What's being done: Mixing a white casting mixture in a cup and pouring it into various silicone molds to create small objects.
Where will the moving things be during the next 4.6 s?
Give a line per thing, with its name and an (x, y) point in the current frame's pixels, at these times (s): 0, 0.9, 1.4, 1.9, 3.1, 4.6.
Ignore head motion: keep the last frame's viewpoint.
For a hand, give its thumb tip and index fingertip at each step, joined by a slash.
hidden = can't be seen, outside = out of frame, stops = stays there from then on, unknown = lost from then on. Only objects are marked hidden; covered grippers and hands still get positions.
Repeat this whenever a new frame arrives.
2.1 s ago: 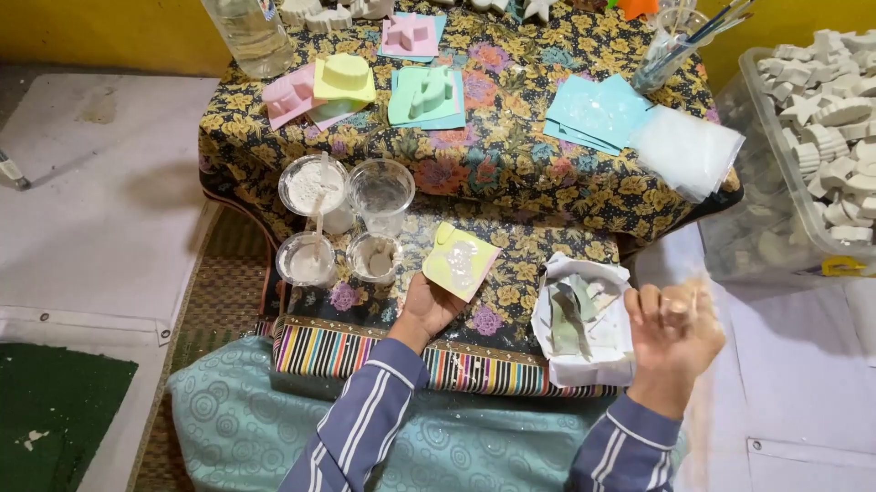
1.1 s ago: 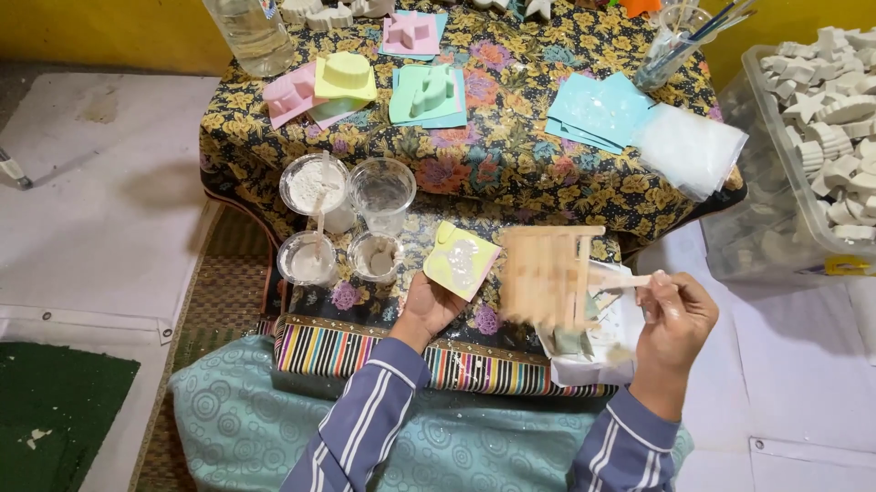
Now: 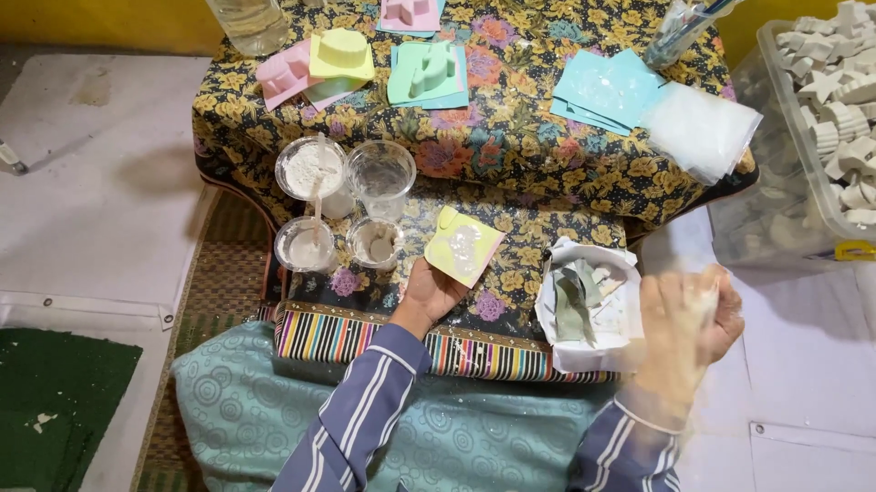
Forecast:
wooden craft-stick fan: (680, 328) (686, 359) (583, 292) (563, 252) (694, 321) (561, 264)
right hand: (706, 274)/(702, 295) (694, 276)/(692, 297) (685, 271)/(675, 282) (670, 265)/(672, 266) (684, 261)/(674, 274) (671, 266)/(662, 278)

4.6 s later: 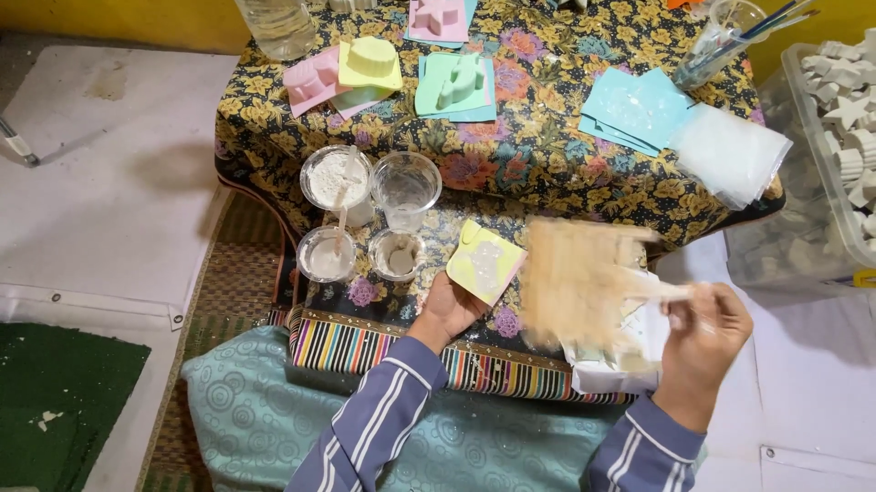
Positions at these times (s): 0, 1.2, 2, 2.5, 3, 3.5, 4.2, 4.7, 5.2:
wooden craft-stick fan: (589, 287) (591, 270) (621, 266) (631, 264) (794, 383) (682, 322) (614, 258) (607, 257) (590, 263)
right hand: (705, 296)/(696, 308) (702, 293)/(701, 307) (756, 296)/(748, 313) (747, 294)/(730, 303) (750, 306)/(737, 326) (713, 300)/(716, 305) (714, 297)/(713, 311) (719, 299)/(717, 309) (723, 300)/(710, 315)

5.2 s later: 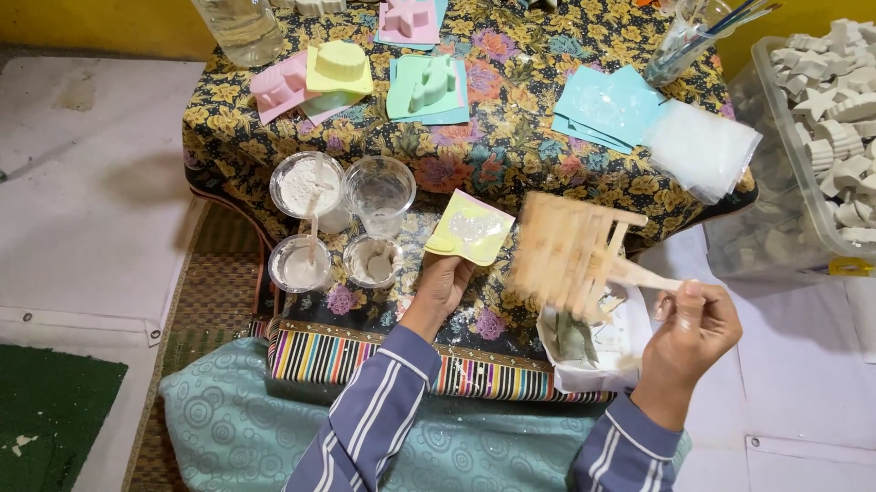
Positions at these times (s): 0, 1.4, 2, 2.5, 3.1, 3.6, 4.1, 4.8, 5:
wooden craft-stick fan: (572, 257) (584, 276) (663, 352) (653, 353) (565, 266) (569, 272) (566, 267) (621, 338) (588, 289)
right hand: (701, 289)/(689, 303) (704, 294)/(694, 319) (714, 304)/(703, 318) (700, 296)/(692, 318) (688, 292)/(675, 305) (689, 296)/(679, 318) (686, 299)/(673, 312) (690, 302)/(686, 313) (691, 302)/(681, 315)

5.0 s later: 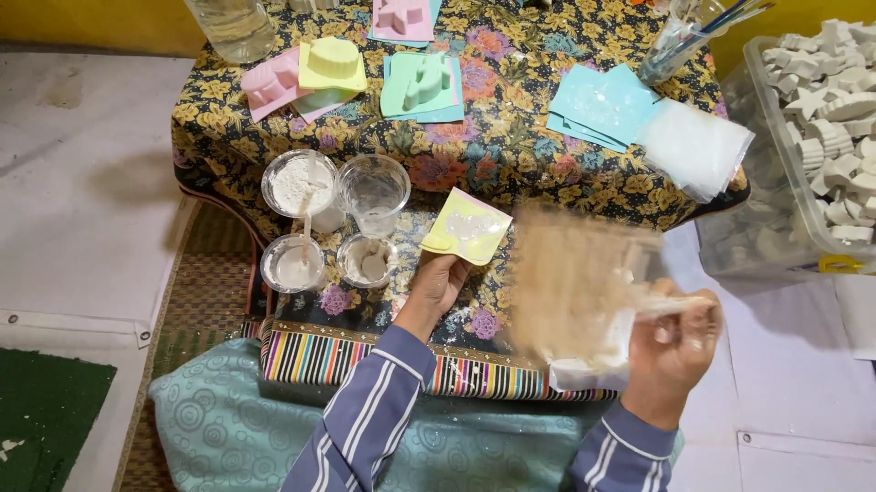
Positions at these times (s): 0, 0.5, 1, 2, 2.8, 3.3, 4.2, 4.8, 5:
yellow silicone mold: (467, 227) (466, 227) (466, 225) (466, 241) (474, 243) (476, 248) (486, 233) (465, 203) (464, 206)
wooden craft-stick fan: (586, 287) (576, 272) (557, 247) (622, 211) (562, 221) stops
light blue square sheet: (604, 101) (604, 101) (604, 101) (604, 101) (604, 101) (612, 101) (592, 45) (505, 236) (490, 235)
left hand: (462, 251)/(459, 226) (462, 250)/(457, 226) (461, 251)/(455, 226) (447, 241)/(465, 232) (452, 244)/(474, 235) (462, 250)/(480, 243) (463, 240)/(486, 229) (470, 242)/(497, 227) (475, 248)/(498, 232)
right hand: (689, 300)/(679, 313) (696, 302)/(683, 322) (669, 299)/(660, 310) (721, 151)/(710, 173) (635, 117)/(654, 110) (548, 123)/(572, 104) (625, 75)/(598, 46) (484, 298)/(470, 245) (474, 344)/(476, 218)

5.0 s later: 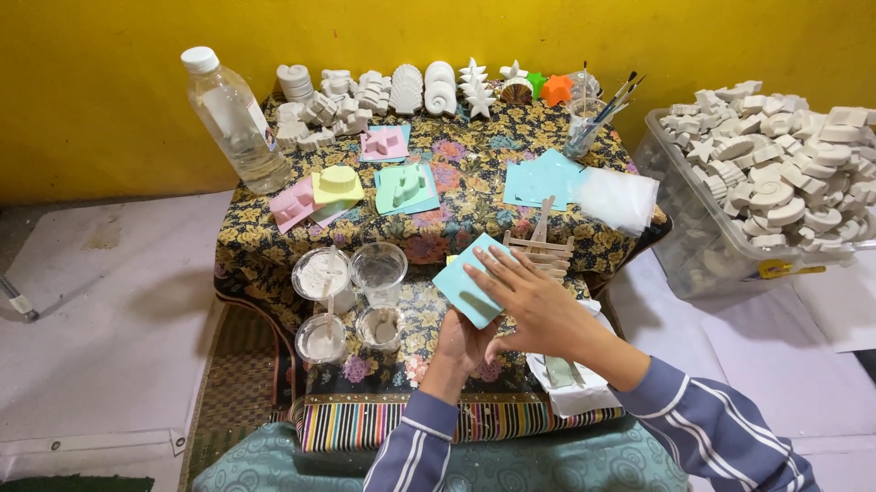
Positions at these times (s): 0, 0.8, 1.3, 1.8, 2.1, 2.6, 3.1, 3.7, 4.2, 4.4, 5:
yellow silicone mold: (453, 261) (511, 251) (502, 315) (476, 180) (447, 146) (434, 143) (435, 154) (425, 153) stops
light blue square sheet: (476, 279) (515, 257) (501, 324) (476, 187) (447, 152) (436, 146) (435, 159) (425, 157) stops
small clear plastic cup: (381, 325) (381, 325) (381, 325) (381, 325) (381, 325) (381, 325) (381, 325) (381, 325) (399, 340) (392, 335) (403, 345)
left hand: (468, 291)/(484, 279) (494, 288)/(478, 254) (472, 317)/(473, 313) (457, 335)/(461, 317) (455, 367)/(460, 352) (460, 366)/(466, 359) (457, 367)/(464, 357) (421, 379)/(409, 373) (406, 356)/(390, 329) (416, 346)/(396, 328) (413, 349)/(399, 349)
right hand: (479, 363)/(462, 264) (540, 249)/(516, 261) (537, 302)/(517, 302) (500, 169)/(493, 175) (452, 126)/(451, 133) (438, 128)/(439, 133) (439, 141)/(453, 140) (435, 321)/(439, 277) (402, 361)/(412, 318) (430, 353)/(426, 311) (395, 335)/(411, 337)

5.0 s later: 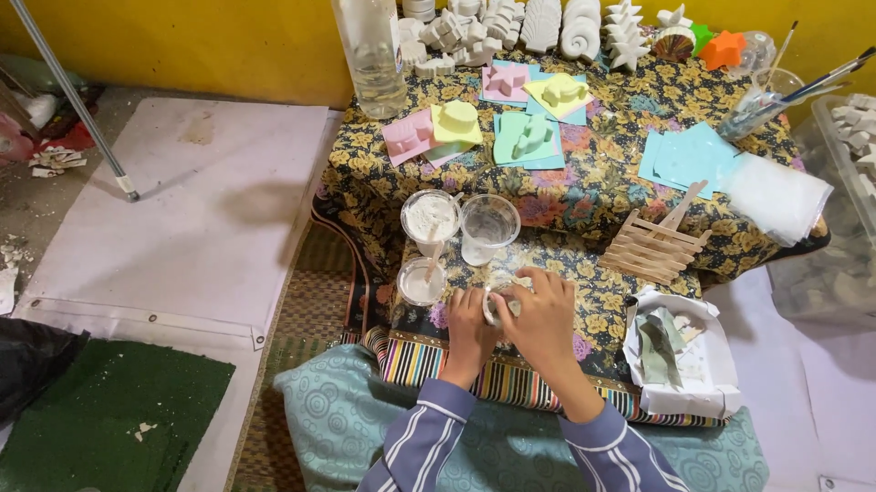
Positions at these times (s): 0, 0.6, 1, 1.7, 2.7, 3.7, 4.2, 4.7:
small clear plastic cup: (502, 305) (503, 305) (488, 302) (475, 317) (470, 302) (470, 302) hidden hidden
small plaster-coated spoon: hidden hidden (512, 287) hidden (438, 254) (443, 264) (433, 279) (420, 279)
small plaster-coated stirring stick: (433, 265) (433, 265) (433, 265) hidden (413, 258) (414, 264) stops
left hand: (503, 309)/(490, 306) (494, 302)/(489, 298) (510, 325)/(471, 283) (498, 324)/(469, 293) (425, 258)/(417, 250) (403, 255)/(404, 262) (411, 255)/(412, 263) (411, 256)/(413, 262)
right hand: (494, 293)/(507, 297) (496, 292)/(507, 296) (530, 275)/(535, 281) (429, 260)/(438, 263) (438, 249)/(448, 249) (458, 265)/(454, 261) (441, 289)/(435, 285) (425, 287)/(425, 286)

